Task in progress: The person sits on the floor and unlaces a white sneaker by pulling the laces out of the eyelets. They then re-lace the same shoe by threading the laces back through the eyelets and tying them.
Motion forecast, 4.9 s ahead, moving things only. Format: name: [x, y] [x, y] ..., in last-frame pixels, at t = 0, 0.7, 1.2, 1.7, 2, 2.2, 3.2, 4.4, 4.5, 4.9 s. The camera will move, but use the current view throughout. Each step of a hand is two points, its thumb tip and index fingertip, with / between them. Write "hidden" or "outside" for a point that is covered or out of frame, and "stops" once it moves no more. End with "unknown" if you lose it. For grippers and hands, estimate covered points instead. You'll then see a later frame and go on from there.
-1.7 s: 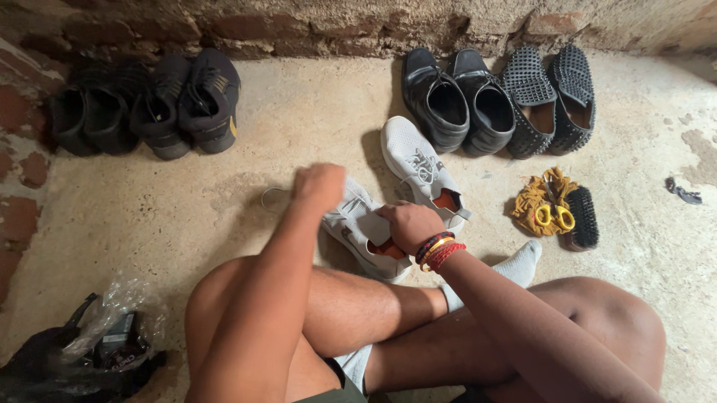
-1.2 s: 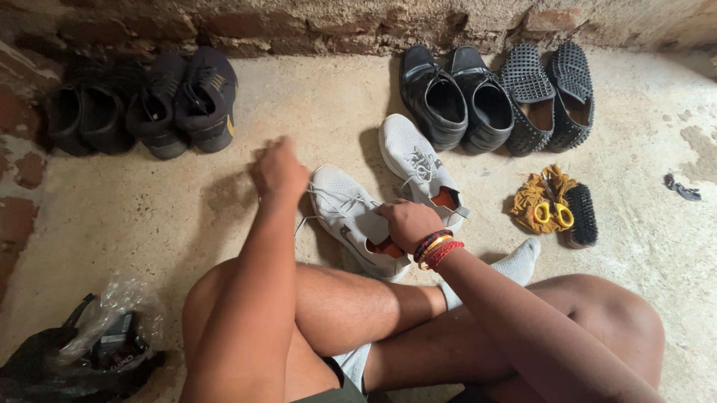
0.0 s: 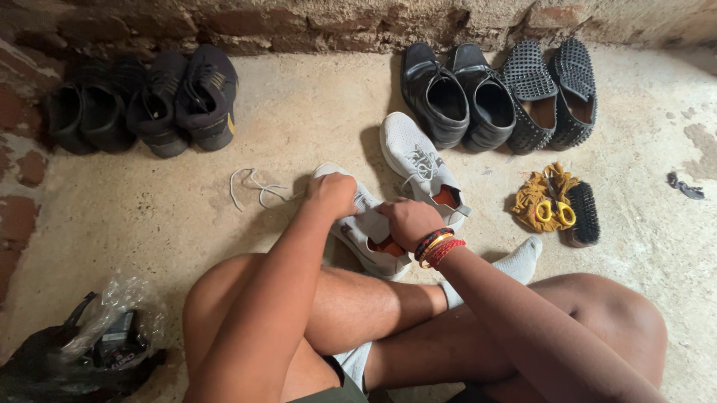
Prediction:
left hand: [354, 212]/[346, 202] [353, 192]/[358, 171] [343, 200]/[337, 193] [347, 209]/[336, 202] [351, 180]/[347, 177] [354, 150]/[349, 150] [347, 199]/[326, 197] [366, 176]/[364, 174] [367, 180]/[371, 179] [357, 202]/[349, 193]

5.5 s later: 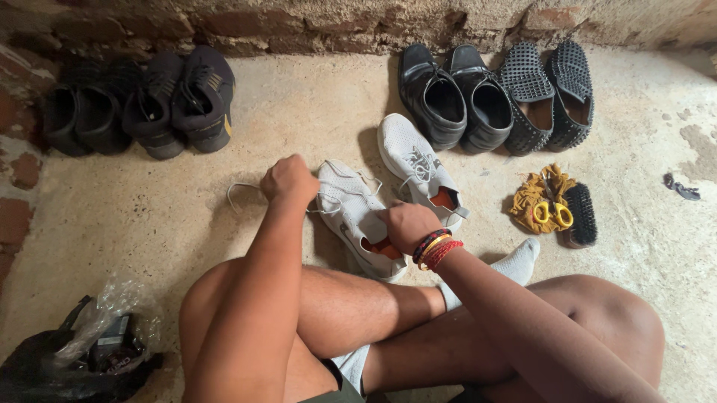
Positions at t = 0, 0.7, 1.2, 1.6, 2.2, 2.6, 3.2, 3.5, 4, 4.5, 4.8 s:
white shoelace: [319, 201] [318, 201] [288, 196] [284, 197] [290, 194] [268, 168] [270, 169] stops
left hand: [307, 179]/[302, 175] [308, 168]/[305, 171] [358, 188]/[361, 183] [353, 195]/[352, 183] [251, 143]/[251, 144] [326, 182]/[333, 173] [339, 167]/[337, 167] [346, 172]/[344, 168] [339, 177]/[343, 179] [336, 176]/[333, 172] [338, 174]/[339, 175]
right hand: [382, 220]/[380, 219] [381, 224]/[379, 216] [386, 220]/[380, 215] [385, 220]/[379, 215] [377, 229]/[382, 219] [380, 222]/[385, 218] [386, 223]/[385, 218] [381, 223]/[376, 214] [354, 257]/[352, 237] [363, 252]/[352, 239] [364, 254]/[354, 242]

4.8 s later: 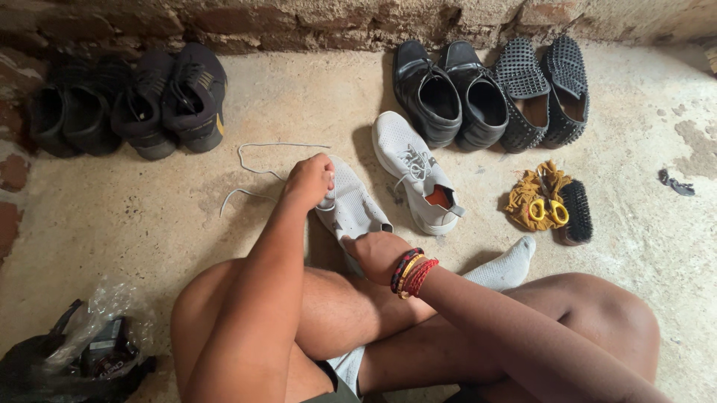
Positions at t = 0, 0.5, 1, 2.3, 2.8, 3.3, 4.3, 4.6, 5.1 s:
white knit sneaker: [354, 208] [359, 207] [349, 213] [342, 210] [345, 211] [344, 211] [352, 187] [347, 196] [349, 194]
white shoelace: [267, 172] [274, 175] [275, 172] [260, 171] [262, 171] [263, 171] [275, 179] [286, 177] [267, 180]
left hand: [332, 174]/[333, 175] [340, 176]/[340, 176] [325, 157]/[327, 161] [303, 151]/[305, 151] [317, 191]/[326, 182] [318, 168]/[318, 168] [234, 145]/[243, 141] [267, 163]/[272, 164] [348, 219]/[322, 205]
right hand: [359, 255]/[349, 244] [361, 254]/[354, 245] [360, 257]/[348, 248] [358, 255]/[347, 248] [360, 255]/[349, 248] [359, 256]/[349, 248] [355, 244]/[335, 215] [379, 212]/[376, 184] [436, 212]/[444, 204]

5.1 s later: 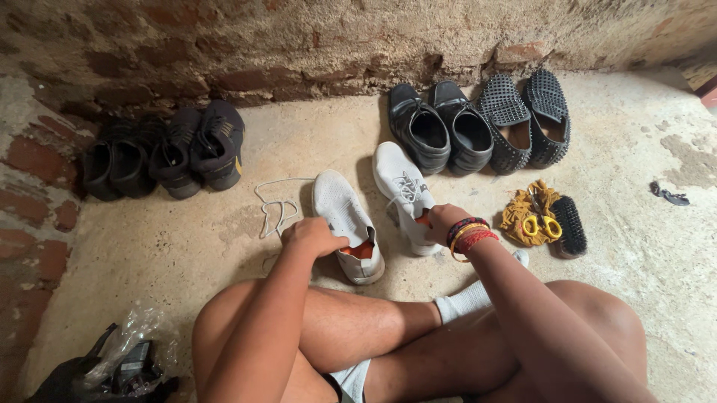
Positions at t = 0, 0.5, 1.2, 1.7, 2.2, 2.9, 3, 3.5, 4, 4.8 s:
white knit sneaker: [345, 222] [323, 224] [302, 203] stops
white knit sneaker: [407, 196] [379, 215] stops
white shoelace: [406, 190] [406, 190] [377, 215] [375, 213] [377, 205] [380, 207] [380, 208] [377, 203] [376, 200] [364, 206]
left hand: [347, 246]/[323, 234] [301, 234]/[295, 228] [362, 219]/[367, 217] [366, 213]/[369, 212] [294, 190]/[298, 201] [377, 226]/[378, 215] [375, 225]/[375, 220] [380, 220]/[379, 223] [379, 203]/[383, 207] [365, 218]/[340, 212]
right hand: [429, 237]/[438, 229] [395, 280]/[396, 262] [394, 223]/[389, 209] [393, 217]/[394, 216] [472, 182]/[472, 188] [407, 214]/[398, 212] [403, 220]/[399, 220] [391, 231]/[390, 230] [409, 190]/[404, 196] [440, 202]/[451, 185]

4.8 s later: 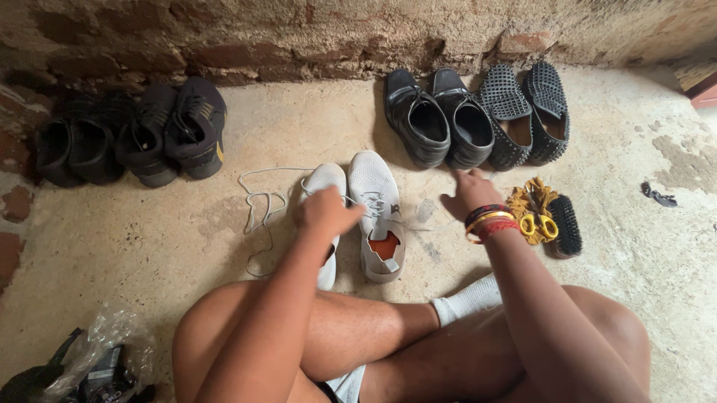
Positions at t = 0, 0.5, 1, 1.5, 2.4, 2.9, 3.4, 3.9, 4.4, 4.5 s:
white knit sneaker: [378, 214] [381, 208] [373, 177] [376, 167] [396, 178] [396, 183] [361, 166] [389, 174] [379, 175] [377, 176]
white shoelace: [375, 205] [376, 184] [376, 184] [376, 184] [396, 183] [399, 185] [364, 172] [387, 181] [382, 183] [383, 186]
left hand: [364, 213]/[337, 205] [364, 226]/[355, 216] [381, 241]/[383, 242] [361, 200]/[370, 197] [356, 186]/[373, 182] [361, 194]/[372, 203] [327, 176]/[335, 167] [333, 185]/[351, 179] [329, 178]/[355, 169] [330, 180]/[357, 167]
right hand: [441, 197]/[452, 179] [399, 227]/[403, 229] [408, 210]/[409, 185] [405, 210]/[404, 183] [421, 207]/[413, 199] [399, 209]/[403, 204] [417, 205]/[420, 200] [392, 209]/[395, 203] [412, 218]/[413, 205] [400, 209]/[402, 200]

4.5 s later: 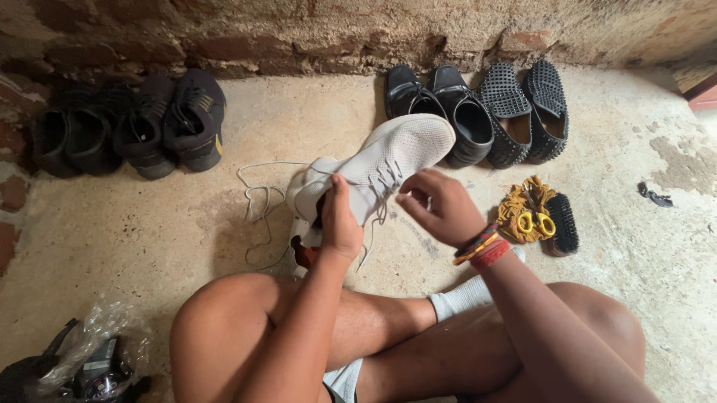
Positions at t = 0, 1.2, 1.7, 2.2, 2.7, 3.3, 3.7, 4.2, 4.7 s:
white knit sneaker: [378, 172] [381, 172] [382, 177] [372, 171] [373, 170] [390, 184] [395, 184] stops
white shoelace: [383, 182] [385, 183] [387, 185] [377, 182] [379, 184] [394, 186] stops
left hand: [330, 176]/[357, 163] [316, 182]/[364, 163] [321, 184]/[371, 164] [310, 184]/[355, 163] [300, 180]/[349, 164] [337, 190]/[385, 177] [347, 189]/[392, 178] [350, 190]/[389, 182] [354, 188]/[386, 182]
right hand: [400, 206]/[403, 197] [394, 207]/[403, 207] [395, 208]/[403, 209] [413, 211]/[415, 192] [416, 218]/[428, 223] [394, 210]/[396, 208] [408, 200]/[409, 196] [395, 207]/[405, 203] [399, 200]/[406, 198]

